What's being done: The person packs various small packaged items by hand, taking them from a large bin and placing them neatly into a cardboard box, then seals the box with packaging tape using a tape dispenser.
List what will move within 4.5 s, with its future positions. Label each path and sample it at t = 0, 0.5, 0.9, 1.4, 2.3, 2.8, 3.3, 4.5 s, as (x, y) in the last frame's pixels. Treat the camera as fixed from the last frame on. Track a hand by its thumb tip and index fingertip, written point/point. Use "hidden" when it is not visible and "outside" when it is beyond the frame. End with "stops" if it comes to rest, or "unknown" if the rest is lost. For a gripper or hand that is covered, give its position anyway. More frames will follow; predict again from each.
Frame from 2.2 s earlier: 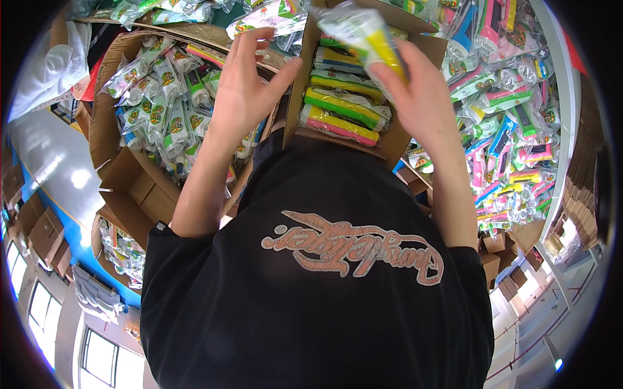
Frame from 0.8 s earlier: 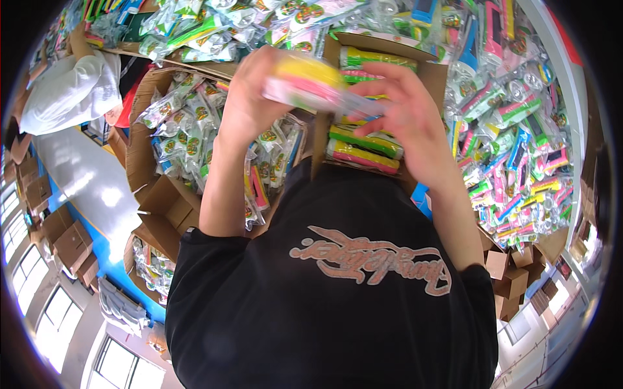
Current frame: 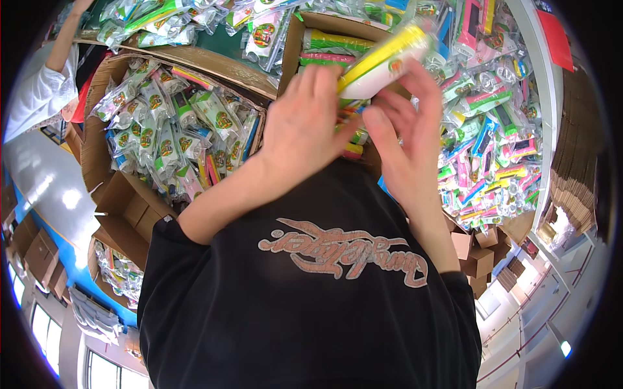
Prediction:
bagged yellow item: (382, 66) (327, 78) (318, 71) (323, 78) (370, 91) stops
bagged blue item: (445, 35) (445, 35) (445, 35) (445, 35) (445, 35) (434, 38) (408, 123) (323, 55)
left hand: (354, 128)/(339, 80) (345, 152)/(356, 113) (303, 115)/(278, 77) (294, 109)/(280, 81) (292, 115)/(274, 86) (292, 110)/(273, 77) (375, 144)/(420, 132) (294, 86)/(283, 59)
right hand: (381, 107)/(410, 67) (351, 93)/(346, 71) (346, 89)/(335, 68) (342, 86)/(338, 72) (356, 90)/(358, 59) (433, 43)/(435, 51) (418, 155)/(412, 106) (347, 66)/(342, 50)

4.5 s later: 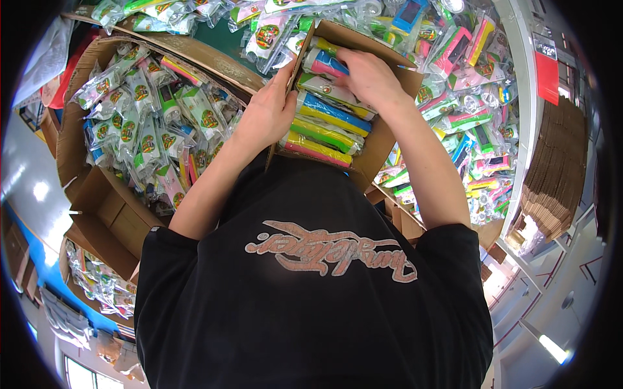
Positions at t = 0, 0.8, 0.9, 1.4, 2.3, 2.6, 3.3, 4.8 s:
small cardboard box: (339, 105) (354, 108) (354, 108) (354, 108) (354, 108) (354, 108) (354, 108) (336, 100)
bagged blue item: (333, 66) (402, 97) stops
bagged pink item: (451, 46) (451, 46) (458, 54) (467, 116) (387, 103) (349, 134) (356, 104) (341, 45)
left hand: (299, 92)/(291, 63) (339, 98)/(358, 69) (338, 99)/(359, 68) (375, 97)/(379, 43) (370, 114)/(363, 72) (354, 142)/(343, 103) (350, 77)/(337, 44) (298, 70)/(294, 36)
right hand: (348, 79)/(346, 62) (435, 80)/(450, 83) (429, 59)/(450, 69) (456, 131)/(450, 106) (395, 104)/(396, 94) (349, 129)/(358, 119) (338, 106)/(354, 58) (372, 69)/(367, 53)

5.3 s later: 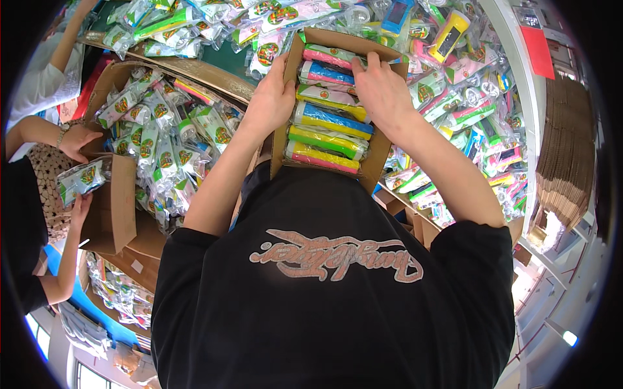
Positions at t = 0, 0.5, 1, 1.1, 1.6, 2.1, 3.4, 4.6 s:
small cardboard box: (333, 107) (338, 109) (332, 117) (338, 120) (335, 109) (328, 108) (320, 100) (316, 98)
bagged pink item: (331, 56) (347, 64) (347, 64) hidden hidden hidden hidden hidden
left hand: (292, 82)/(289, 52) (295, 52)/(303, 36) (315, 117)/(314, 77) (325, 164)/(324, 124) (306, 148)/(266, 136) (297, 128)/(277, 119) (277, 88)/(252, 80) (273, 89)/(250, 81)
right hand: (368, 83)/(358, 57) (384, 99)/(395, 74) (362, 72)/(371, 41) (359, 96)/(362, 71) (363, 66)/(363, 36) (379, 89)/(371, 58) (365, 120)/(369, 73) (361, 120)/(365, 74)

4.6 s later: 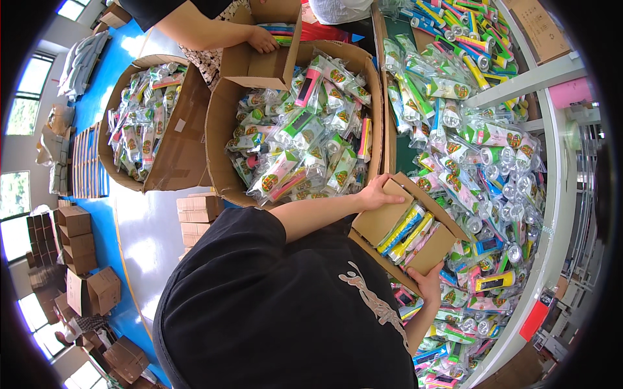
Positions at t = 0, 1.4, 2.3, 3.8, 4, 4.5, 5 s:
left hand: (402, 201)/(395, 180) (388, 224)/(383, 184) (349, 236)/(369, 209) (385, 257)/(385, 240) (381, 260)/(382, 243) (373, 250)/(375, 241) (375, 251)/(367, 241)
right hand: (410, 271)/(438, 253) (407, 268)/(435, 236) (412, 258)/(428, 235) (422, 284)/(429, 273) (405, 284)/(414, 275) (404, 277)/(406, 270) (399, 272)/(405, 271)

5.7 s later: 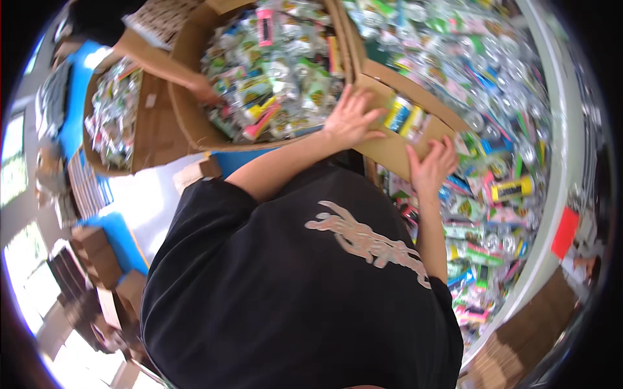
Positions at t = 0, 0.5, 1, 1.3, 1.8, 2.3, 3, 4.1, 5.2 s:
left hand: (382, 137)/(383, 108) (375, 161)/(403, 134) stops
right hand: (409, 148)/(431, 142) (414, 140)/(437, 130) stops

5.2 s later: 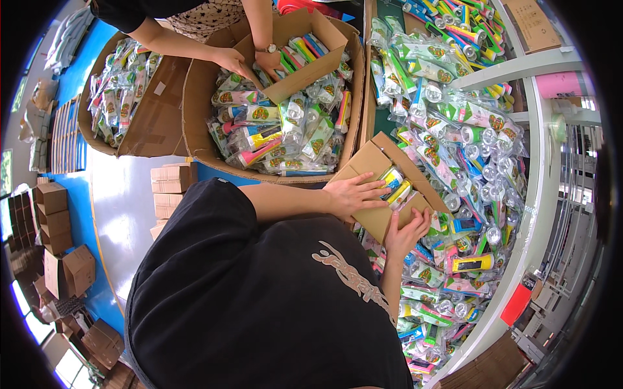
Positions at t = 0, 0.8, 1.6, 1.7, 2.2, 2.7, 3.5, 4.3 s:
small cardboard box: hidden (388, 190) (380, 195) (380, 195) (382, 199) (378, 200) (374, 200) (382, 201)

